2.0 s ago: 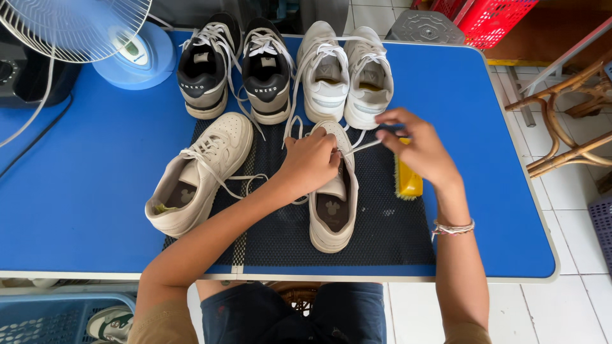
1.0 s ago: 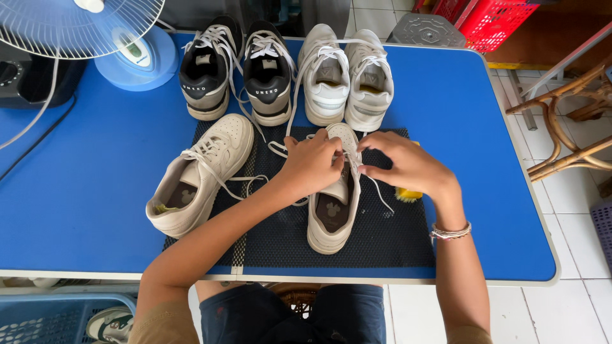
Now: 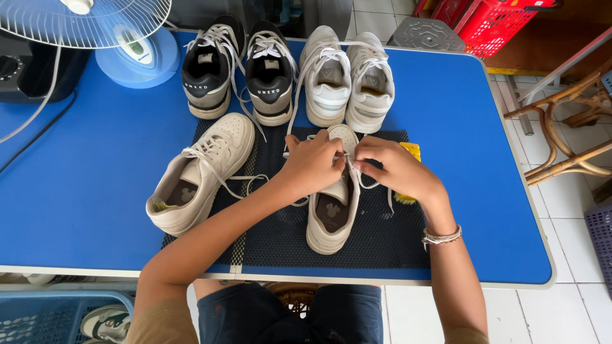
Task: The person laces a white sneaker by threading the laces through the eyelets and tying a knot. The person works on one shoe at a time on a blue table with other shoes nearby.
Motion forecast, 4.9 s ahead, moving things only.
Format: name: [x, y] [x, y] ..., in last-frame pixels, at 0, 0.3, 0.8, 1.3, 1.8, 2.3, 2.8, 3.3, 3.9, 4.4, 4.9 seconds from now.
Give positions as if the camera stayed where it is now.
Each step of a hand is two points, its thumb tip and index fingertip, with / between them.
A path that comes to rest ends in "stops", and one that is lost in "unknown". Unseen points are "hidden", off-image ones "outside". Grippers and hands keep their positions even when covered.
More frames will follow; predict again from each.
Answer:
white shoelace: [356, 169] [356, 164] [358, 168] [355, 166] [357, 166] [362, 174] [356, 166] [355, 164] [357, 165] [351, 158] [337, 156]
left hand: [341, 157]/[337, 158] [341, 155]/[336, 159] [342, 156]/[336, 159] [341, 157]/[338, 157] [340, 158]/[339, 158] [341, 159]/[338, 160] [341, 160]/[339, 156] [348, 168]/[339, 146] [352, 166]/[328, 138] [338, 156]/[326, 153] [330, 155]/[321, 156]
right hand: [358, 172]/[358, 169] [361, 165]/[357, 161] [369, 190]/[375, 189] [357, 168]/[360, 168] [358, 165]/[359, 165] [378, 199]/[390, 199] [361, 167]/[362, 173] [358, 162]/[359, 167] [370, 183]/[380, 189] [365, 161]/[360, 160] [342, 150]/[344, 152]

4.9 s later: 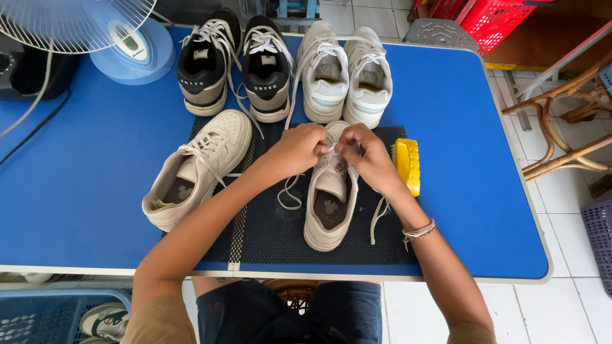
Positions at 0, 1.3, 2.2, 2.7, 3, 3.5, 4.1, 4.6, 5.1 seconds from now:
white shoelace: [334, 152] [346, 157] [349, 155] [344, 144] [335, 123] [334, 96] [348, 116] [347, 116] [327, 155]
left hand: [327, 151]/[319, 153] [330, 165]/[328, 152] [347, 152]/[341, 148] [338, 121]/[344, 129] [324, 94]/[332, 95] [298, 73]/[311, 78] [288, 76]/[305, 84] [302, 89]/[313, 90] [354, 155]/[350, 103]
right hand: [339, 146]/[341, 148] [364, 168]/[356, 173] [358, 147]/[342, 159] [355, 148]/[345, 120] [360, 140]/[349, 142] [413, 119]/[403, 127] [411, 129]/[390, 143] [418, 137]/[410, 146] [327, 154]/[327, 147]

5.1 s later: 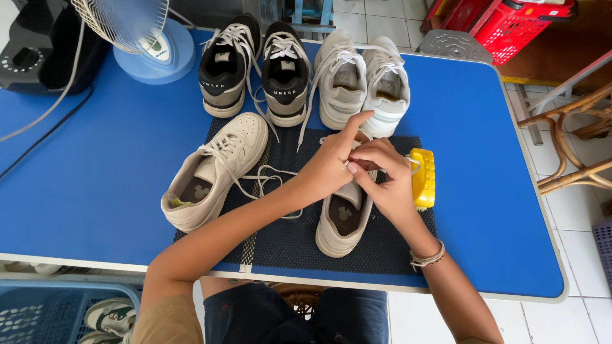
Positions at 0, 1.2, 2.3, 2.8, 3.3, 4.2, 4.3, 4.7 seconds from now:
left hand: [374, 165]/[375, 113] [339, 160]/[346, 151] [342, 161]/[348, 154] [342, 163]/[345, 156] [342, 165]/[345, 158] [336, 156]/[336, 159] [336, 154]/[332, 160] [332, 147]/[327, 153]
right hand: [350, 163]/[350, 156] [353, 170]/[355, 166] stops

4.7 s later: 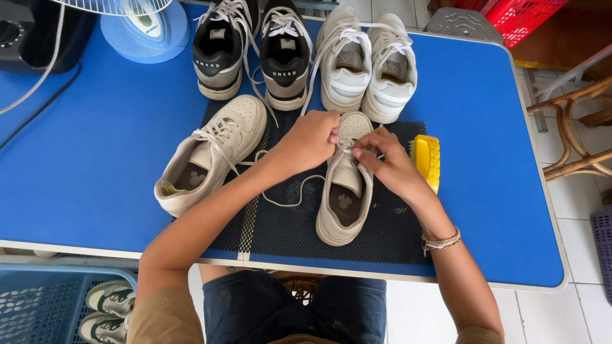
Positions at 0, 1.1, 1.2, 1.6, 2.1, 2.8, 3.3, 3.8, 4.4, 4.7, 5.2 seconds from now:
white shoelace: [345, 146] [345, 148] [349, 150] [345, 146] [336, 148] [334, 147] [339, 145] [325, 142] stops
left hand: [334, 133]/[329, 139] [344, 135]/[340, 121] [353, 138]/[339, 142] [344, 148]/[344, 141] [306, 144]/[306, 143] [305, 129]/[309, 145] [328, 141]/[327, 145] [311, 128]/[310, 137] [314, 126]/[326, 131] [333, 144]/[326, 131] [311, 120]/[305, 136]
right hand: [354, 153]/[353, 153] [354, 154]/[357, 156] [353, 154]/[358, 156] [353, 154]/[357, 156] [356, 159]/[358, 155] [358, 157]/[361, 143] [366, 139]/[366, 120] [372, 143]/[342, 130] [371, 142]/[345, 131] stops

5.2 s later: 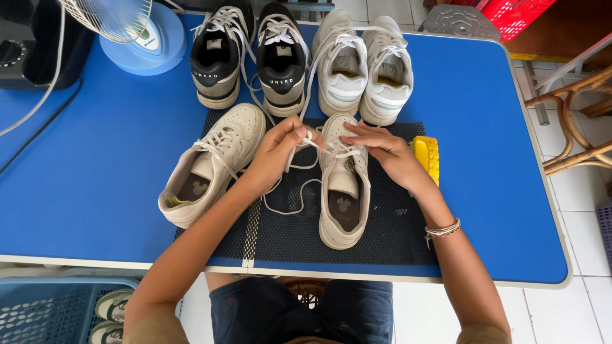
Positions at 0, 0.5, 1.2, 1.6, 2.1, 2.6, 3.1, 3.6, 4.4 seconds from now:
white shoelace: [325, 149] [328, 150] [324, 156] [328, 154] [329, 149] [327, 147] [320, 136] [331, 151] [359, 145]
left hand: [307, 129]/[301, 144] [327, 157]/[321, 158] [325, 158]/[313, 164] [327, 157]/[315, 163] [322, 148]/[319, 147] [312, 142]/[308, 156] [263, 139]/[272, 159] [291, 150]/[316, 139] [320, 155]/[337, 149]
right hand: [367, 145]/[343, 138] [358, 146]/[341, 139] [360, 177]/[330, 152] [355, 178]/[339, 173] [347, 161]/[334, 170] [342, 158]/[344, 156] [364, 133]/[366, 145] [368, 149]/[369, 112] [408, 140]/[379, 147]

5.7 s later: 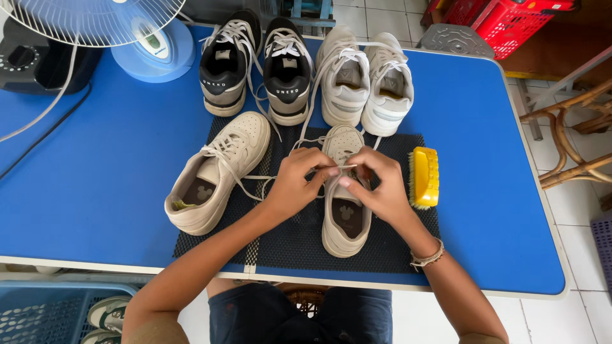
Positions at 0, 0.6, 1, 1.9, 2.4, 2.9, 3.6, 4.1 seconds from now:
white shoelace: [342, 167] [357, 179] [368, 178] [358, 162] [354, 162] [358, 159] stops
left hand: [338, 168]/[337, 171] [352, 181]/[350, 183] [367, 176]/[358, 180] [350, 174]/[350, 176] [349, 160]/[364, 157] [362, 162]/[370, 157] [356, 160]/[348, 168] [352, 158]/[348, 164]
right hand: [338, 176]/[345, 169] [379, 179]/[365, 150] [377, 176]/[365, 150] [375, 179]/[365, 148] [373, 179]/[363, 150] [373, 179]/[362, 150] [372, 179]/[360, 151] [373, 179]/[359, 155]

